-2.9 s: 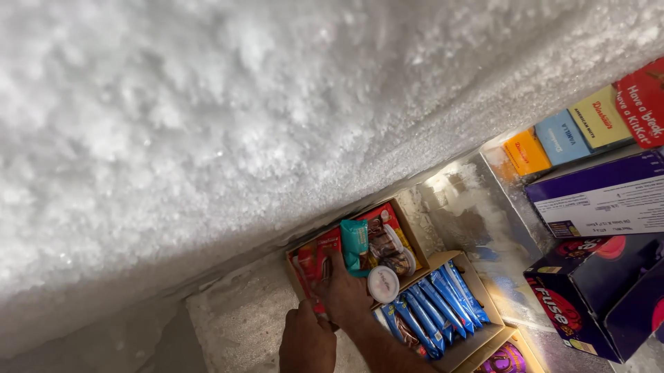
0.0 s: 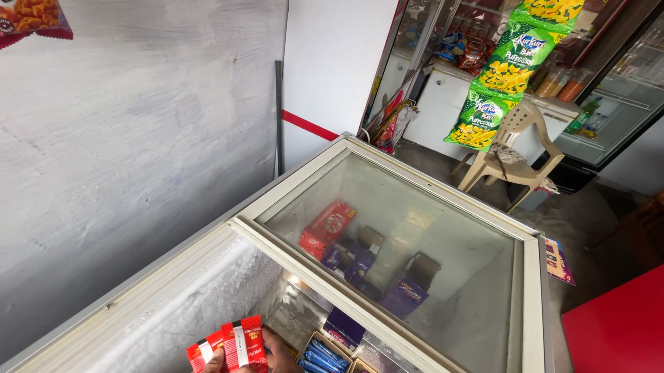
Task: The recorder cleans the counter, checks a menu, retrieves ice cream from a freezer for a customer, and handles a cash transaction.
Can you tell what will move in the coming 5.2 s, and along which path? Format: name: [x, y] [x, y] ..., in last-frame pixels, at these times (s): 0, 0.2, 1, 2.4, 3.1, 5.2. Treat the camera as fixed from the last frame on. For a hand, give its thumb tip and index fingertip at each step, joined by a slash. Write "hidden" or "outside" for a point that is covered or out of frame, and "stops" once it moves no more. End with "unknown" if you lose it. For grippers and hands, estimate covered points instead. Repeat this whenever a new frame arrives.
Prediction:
red ice cream bar packets: [230, 350] [227, 357] [236, 334] outside outside [88, 303]
right hand: outside/[266, 347] [240, 372]/[257, 335] [238, 356]/[251, 316] outside/[248, 368] outside/[207, 368] unknown

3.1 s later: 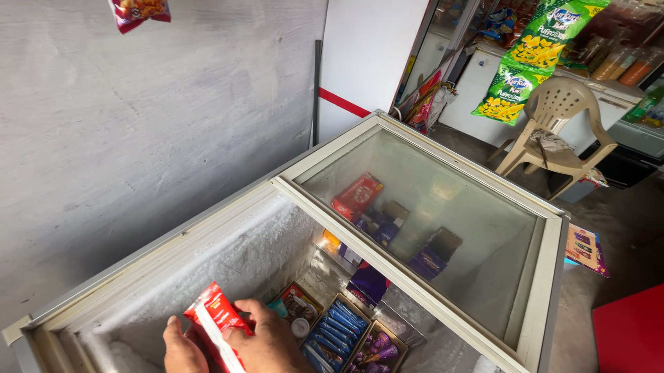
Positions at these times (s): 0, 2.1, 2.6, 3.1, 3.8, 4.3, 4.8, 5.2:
red ice cream bar packets: [220, 332] [148, 245] [148, 245] hidden hidden hidden hidden hidden
green banknote: hidden hidden hidden [237, 280] [267, 257] [313, 229] [337, 231] [335, 228]
sliding glass freezer lid: [423, 220] [423, 220] [423, 220] [423, 220] [423, 220] [423, 220] [359, 181] [354, 176]
left hand: [174, 319]/[211, 310] [109, 279]/[171, 280] [125, 284]/[180, 289] [228, 287]/[235, 290] [249, 253]/[249, 261] [293, 228]/[297, 224] [311, 217]/[311, 214] [311, 215]/[308, 203]

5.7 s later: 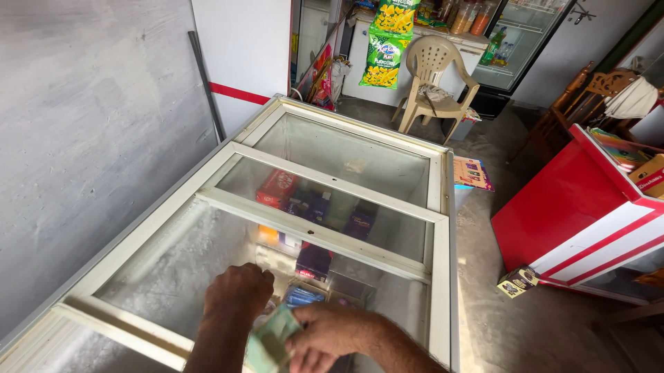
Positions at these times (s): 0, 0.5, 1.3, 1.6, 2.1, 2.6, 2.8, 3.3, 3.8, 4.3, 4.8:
green banknote: [272, 340] [328, 270] [332, 222] [329, 222] [324, 224] [310, 231] [312, 234] [364, 216] [444, 199] [502, 194] [566, 173]
sliding glass freezer lid: [285, 275] [269, 273] [261, 247] [258, 243] [262, 226] [250, 215] [247, 218] [284, 225] hidden hidden hidden
left hand: [265, 273]/[255, 282] [309, 241]/[304, 244] [321, 202]/[311, 190] [321, 196]/[308, 193] [317, 199]/[306, 192] [314, 198]/[303, 185] [312, 203]/[301, 194] [347, 198]/[329, 196] [435, 196]/[433, 193] [501, 185]/[501, 187] [559, 168]/[558, 168]
right hand: [291, 341]/[285, 339] [347, 265]/[355, 258] [345, 220]/[353, 215] [343, 226]/[350, 216] [335, 239]/[347, 216] [330, 230]/[341, 223] [333, 227]/[338, 222] [376, 222]/[374, 229] [455, 202]/[448, 209] [510, 187]/[511, 190] [576, 169]/[572, 174]

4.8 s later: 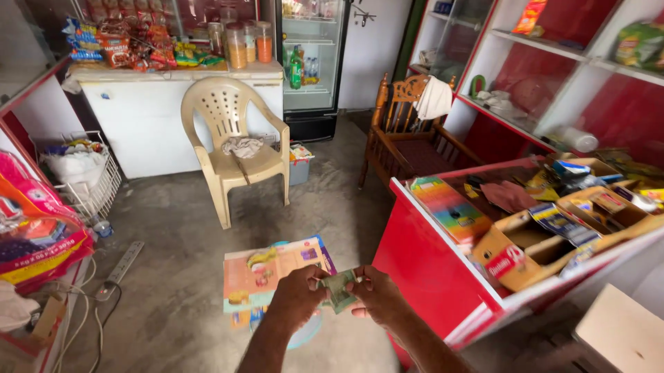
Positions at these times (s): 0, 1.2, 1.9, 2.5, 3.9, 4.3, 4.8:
green banknote: [339, 290] [380, 152] [384, 163] [398, 169] [389, 187] [383, 194] [380, 184]
left hand: [327, 292]/[327, 281] [371, 151]/[369, 153] [378, 170]/[378, 176] [391, 174]/[391, 177] [390, 177]/[389, 181] [382, 174]/[381, 177] [371, 167]/[373, 171]
right hand: [347, 285]/[347, 281] [384, 145]/[385, 148] [388, 151]/[387, 153] [404, 159]/[405, 161] [388, 191]/[392, 197] [381, 192]/[384, 198] [378, 184]/[383, 188]

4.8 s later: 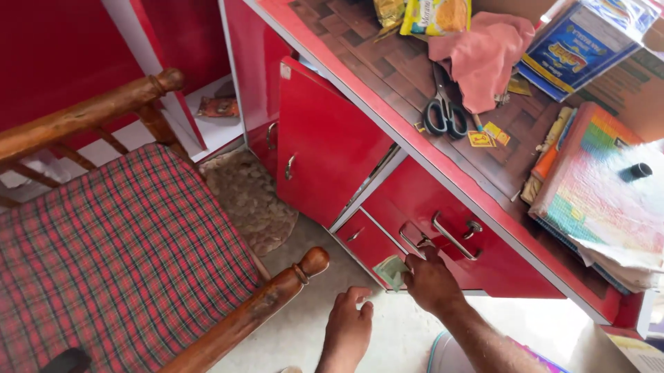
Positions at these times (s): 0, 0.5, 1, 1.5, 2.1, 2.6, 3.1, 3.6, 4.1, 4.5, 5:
green banknote: [391, 271] [402, 286] [395, 279] hidden hidden [396, 289] [402, 289] [409, 279] hidden hidden hidden
red cash drawer: [413, 236] [413, 236] [413, 236] [402, 240] [405, 237] [394, 255] [405, 262] [417, 253] stops
yellow banknotes: hidden hidden hidden hidden hidden hidden hidden hidden hidden [398, 247] [392, 231]
left hand: [368, 304]/[366, 294] [393, 273]/[394, 260] [392, 277]/[393, 265] [413, 249]/[406, 239] [416, 244]/[410, 245] [373, 278]/[367, 285] [381, 269]/[378, 262] [388, 273]/[391, 272] [385, 264]/[387, 257] [391, 253]/[398, 236] [385, 235]/[382, 233]
right hand: [405, 275]/[409, 264] [411, 289]/[412, 284] [401, 288]/[405, 281] [402, 282]/[408, 259] [405, 283]/[411, 276] [407, 299]/[409, 285] [412, 298]/[417, 296] [412, 285]/[412, 269] [406, 279]/[413, 262] [402, 256]/[406, 251] [402, 280]/[406, 264]

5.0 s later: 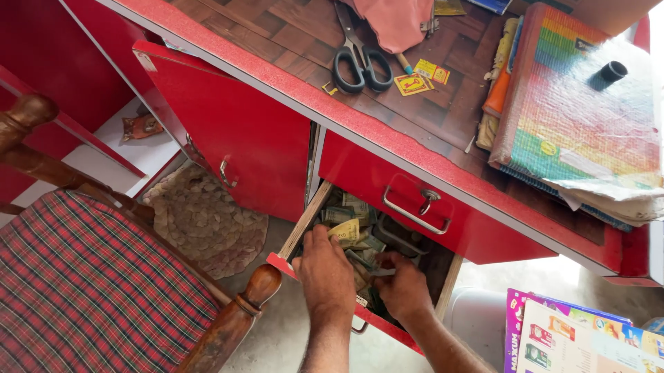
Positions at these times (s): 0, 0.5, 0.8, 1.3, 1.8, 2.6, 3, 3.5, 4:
yellow banknotes: [345, 231] [343, 231] [350, 234] [367, 249] [466, 260] outside outside outside outside
left hand: [337, 240]/[335, 236] [335, 241]/[330, 230] [334, 231]/[330, 228] [343, 244]/[334, 238] [445, 210]/[426, 215] outside outside outside outside
right hand: [379, 279]/[380, 258] [362, 253]/[371, 250] [370, 253]/[373, 263] [410, 266]/[412, 255] [490, 250]/[480, 243] outside outside outside outside

